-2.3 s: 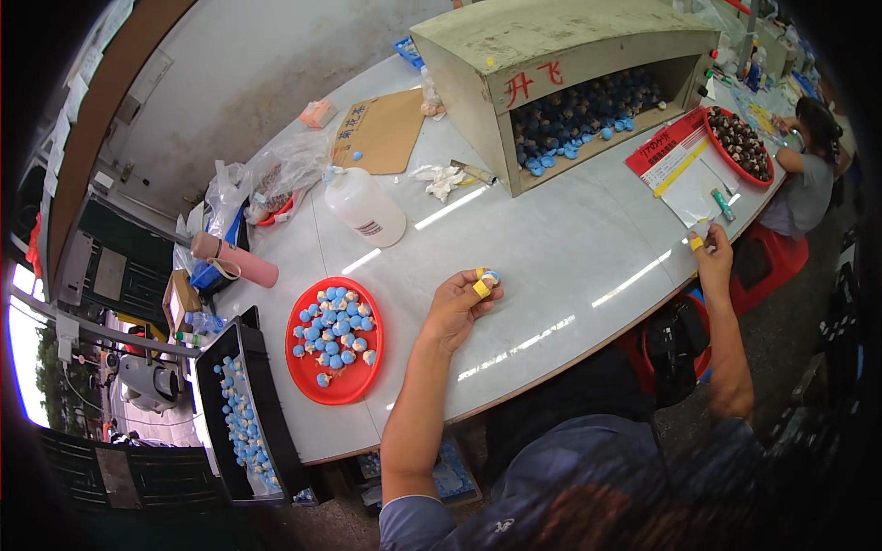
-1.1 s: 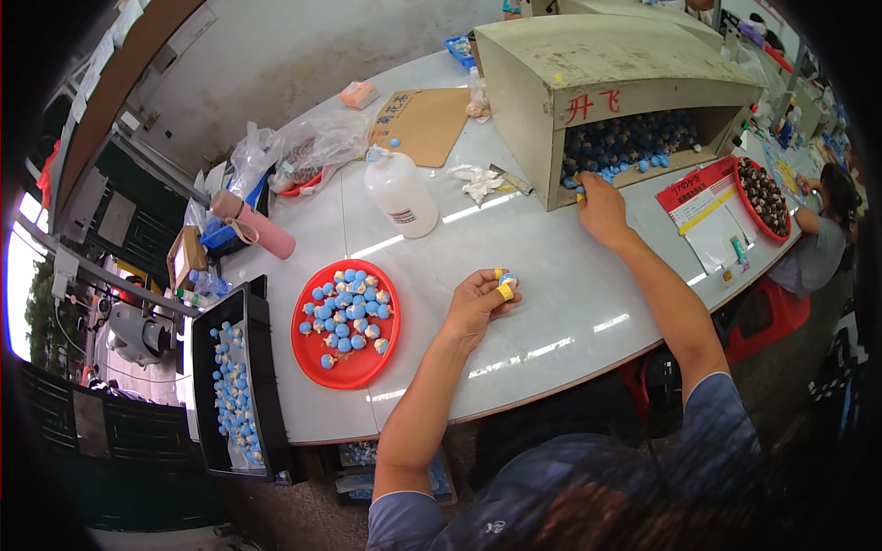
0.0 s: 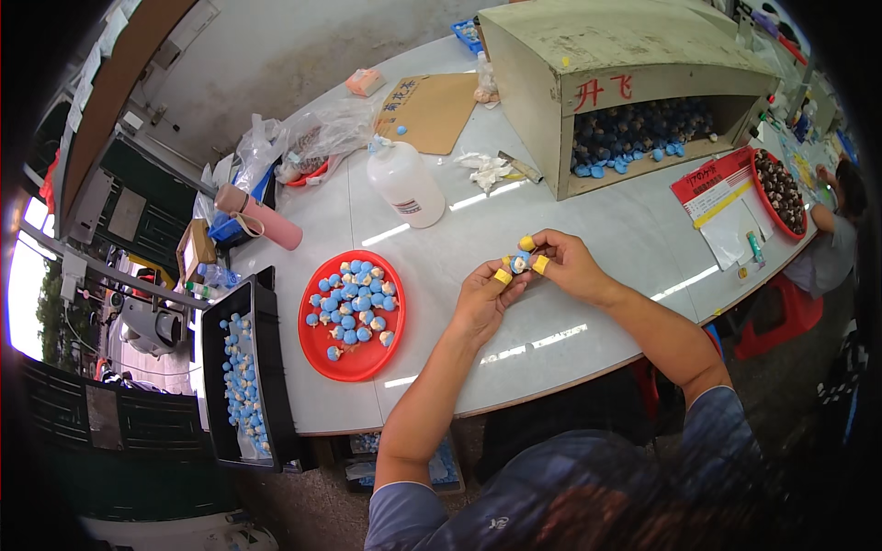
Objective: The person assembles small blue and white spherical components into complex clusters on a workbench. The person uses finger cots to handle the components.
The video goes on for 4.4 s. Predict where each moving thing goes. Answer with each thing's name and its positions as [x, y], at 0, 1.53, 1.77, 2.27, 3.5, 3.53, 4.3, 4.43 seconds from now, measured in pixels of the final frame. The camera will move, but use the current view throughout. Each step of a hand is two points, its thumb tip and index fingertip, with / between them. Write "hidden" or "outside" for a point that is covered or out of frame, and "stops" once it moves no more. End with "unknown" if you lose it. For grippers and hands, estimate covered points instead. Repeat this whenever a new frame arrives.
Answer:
small blue and white toy figure: [518, 264] [527, 273] [527, 273] [525, 269] [531, 284] [532, 284] [521, 266] [521, 269]
left hand: [510, 264]/[515, 260] [526, 272]/[527, 266] [528, 272]/[526, 265] [521, 265]/[524, 264] [526, 269]/[530, 276] [526, 269]/[530, 275] [516, 267]/[516, 262] [517, 274]/[517, 267]
right hand: [534, 259]/[525, 247] [542, 266]/[535, 258] [542, 267]/[537, 260] [535, 263]/[535, 255] [534, 263]/[540, 273] [535, 263]/[540, 273] [534, 264]/[526, 257] [534, 267]/[526, 262]

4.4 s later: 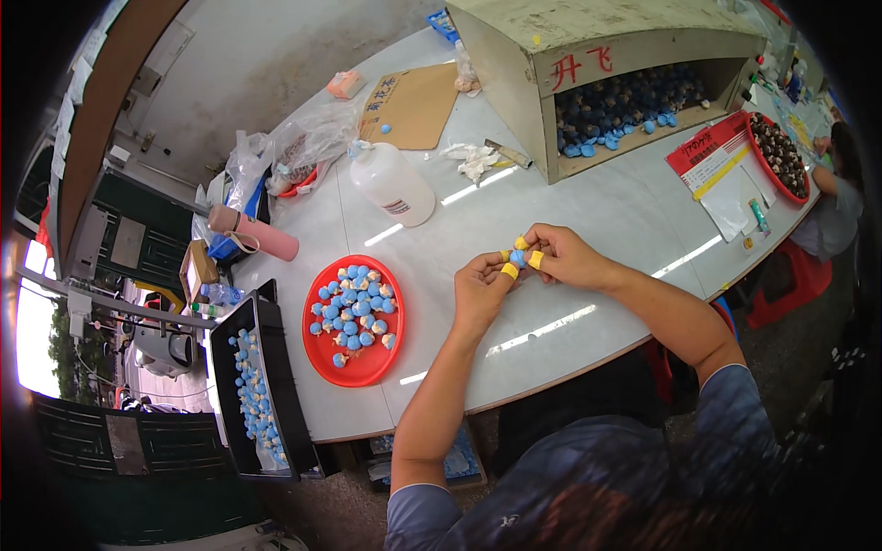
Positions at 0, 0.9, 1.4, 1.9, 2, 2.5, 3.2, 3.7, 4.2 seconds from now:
small blue and white toy figure: [517, 259] [520, 261] [524, 261] [525, 265] [524, 267] [524, 268] [522, 267] [521, 263] [481, 243]
small blue plastic cap piece: [517, 256] [521, 258] [523, 259] [525, 262] [524, 264] [524, 267] [522, 265] [521, 261] [481, 240]
left hand: [514, 264]/[513, 257] [521, 267]/[515, 258] [519, 264]/[515, 257] [521, 268]/[518, 262] [521, 268]/[518, 264] [521, 272]/[517, 264] [516, 267]/[516, 259] [509, 254]/[514, 255] [478, 242]/[483, 241]

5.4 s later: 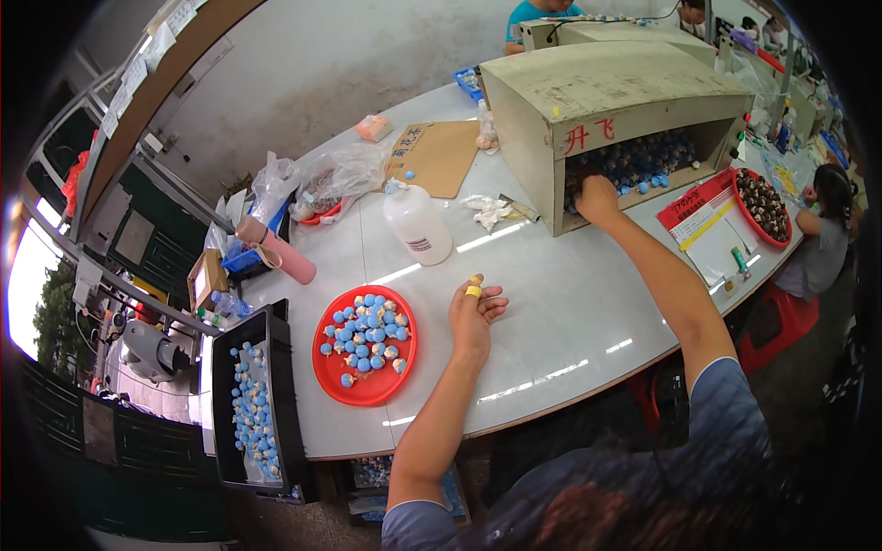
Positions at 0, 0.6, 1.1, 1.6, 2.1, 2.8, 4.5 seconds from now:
small translucent glue bottle: [728, 284] [728, 284] [728, 284] [706, 267] [568, 301] [563, 312] [560, 322]
left hand: [476, 283]/[483, 277] [535, 308]/[536, 302] [522, 316]/[523, 306] [531, 314]/[530, 304] [527, 316]/[530, 306] [533, 320]/[536, 313] [526, 319]/[529, 312]
right hand: [581, 196]/[579, 176] [548, 320]/[539, 288] [698, 305]/[716, 295] [696, 266]/[705, 263] [557, 309]/[556, 290] [555, 317]/[557, 303] [548, 328]/[554, 313]

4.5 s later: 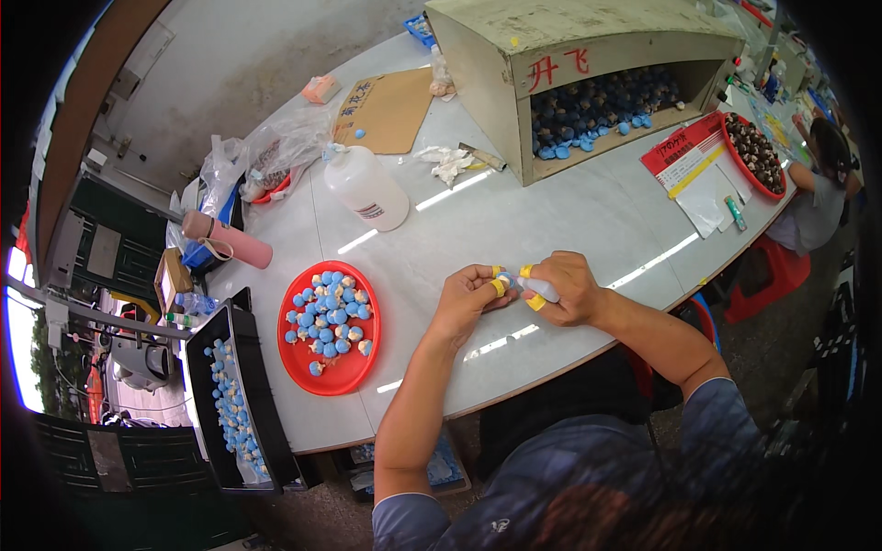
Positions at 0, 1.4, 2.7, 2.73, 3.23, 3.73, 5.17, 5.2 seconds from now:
small blue and white toy figure: [504, 281] [488, 271] [492, 263] stops
small blue plastic cap piece: hidden hidden [568, 152] [569, 153] [498, 229] [493, 249] [497, 257] [497, 257]
small translucent glue bottle: [540, 288] [738, 239] [732, 233] stops
left hand: [502, 281]/[505, 273] [487, 272]/[487, 263] [494, 266]/[490, 256] [495, 265]/[490, 256] [491, 260]/[488, 254] [483, 257]/[489, 249] [491, 259]/[492, 252] unknown
right hand: [527, 293]/[532, 276] [730, 239]/[740, 231] [571, 157]/[573, 138] [573, 159]/[574, 140] [504, 231]/[502, 215] [496, 255]/[494, 242] [508, 256]/[502, 247] [508, 256]/[502, 247]

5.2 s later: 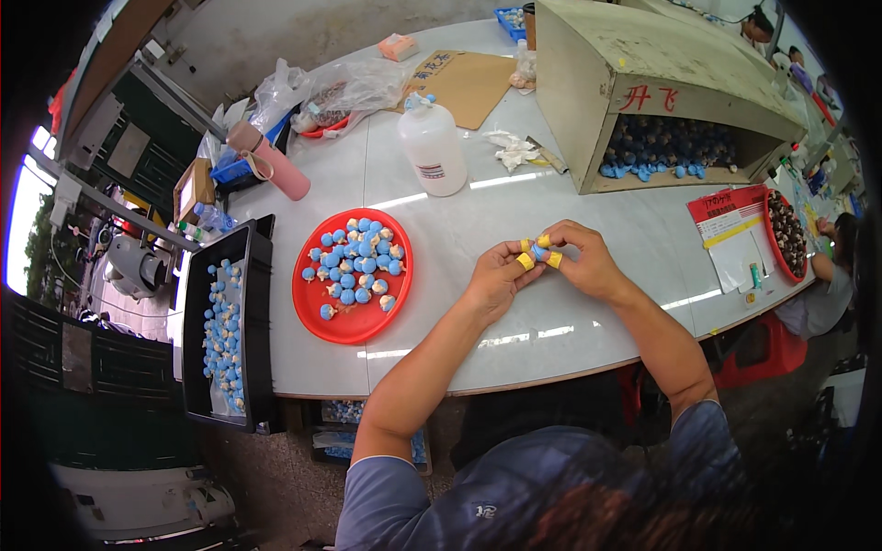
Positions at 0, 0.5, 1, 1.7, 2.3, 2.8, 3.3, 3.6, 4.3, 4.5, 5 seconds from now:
right hand: [550, 253]/[547, 242] [543, 249]/[543, 247] [539, 244]/[541, 266] [539, 249]/[542, 266] [537, 251]/[541, 266] [543, 242]/[543, 248] [546, 251]/[540, 246] [544, 258]/[539, 254] stops

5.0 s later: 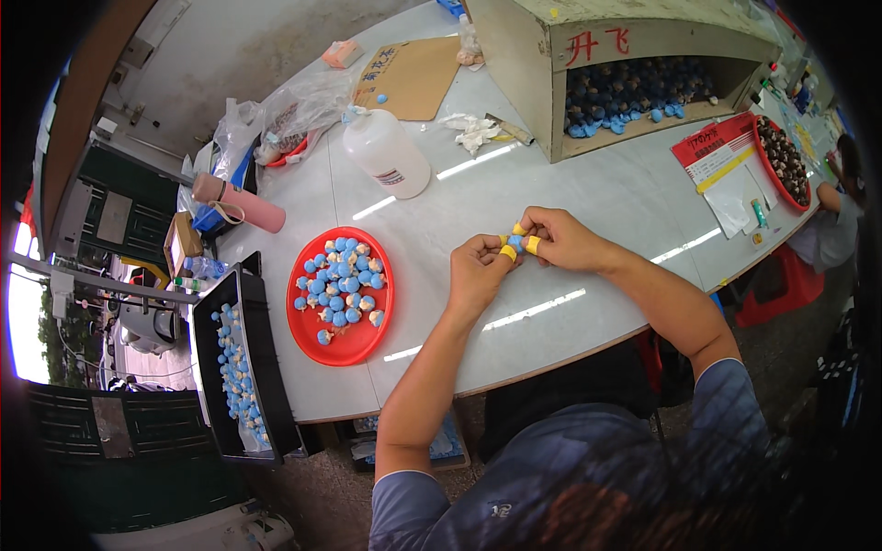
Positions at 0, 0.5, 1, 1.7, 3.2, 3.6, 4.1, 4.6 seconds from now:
small blue and white toy figure: [515, 245] [512, 244] [512, 240] [507, 240] [512, 237] [512, 235] [490, 223] hidden
small blue plastic cap piece: [515, 242] [512, 241] [512, 238] [507, 238] [512, 236] [512, 234] [489, 219] hidden
left hand: [512, 246]/[510, 242] [508, 245]/[509, 240] [509, 246]/[504, 235] [494, 232]/[502, 236] [507, 240]/[510, 236] [506, 237]/[510, 234] [486, 224]/[490, 223] [323, 274]/[335, 242]
right hand: [528, 243]/[521, 237] [527, 242]/[520, 235] [525, 237]/[518, 230] [522, 240]/[514, 234] [524, 237]/[519, 231] [526, 229]/[519, 229] [527, 232]/[518, 221] [541, 209]/[532, 194]

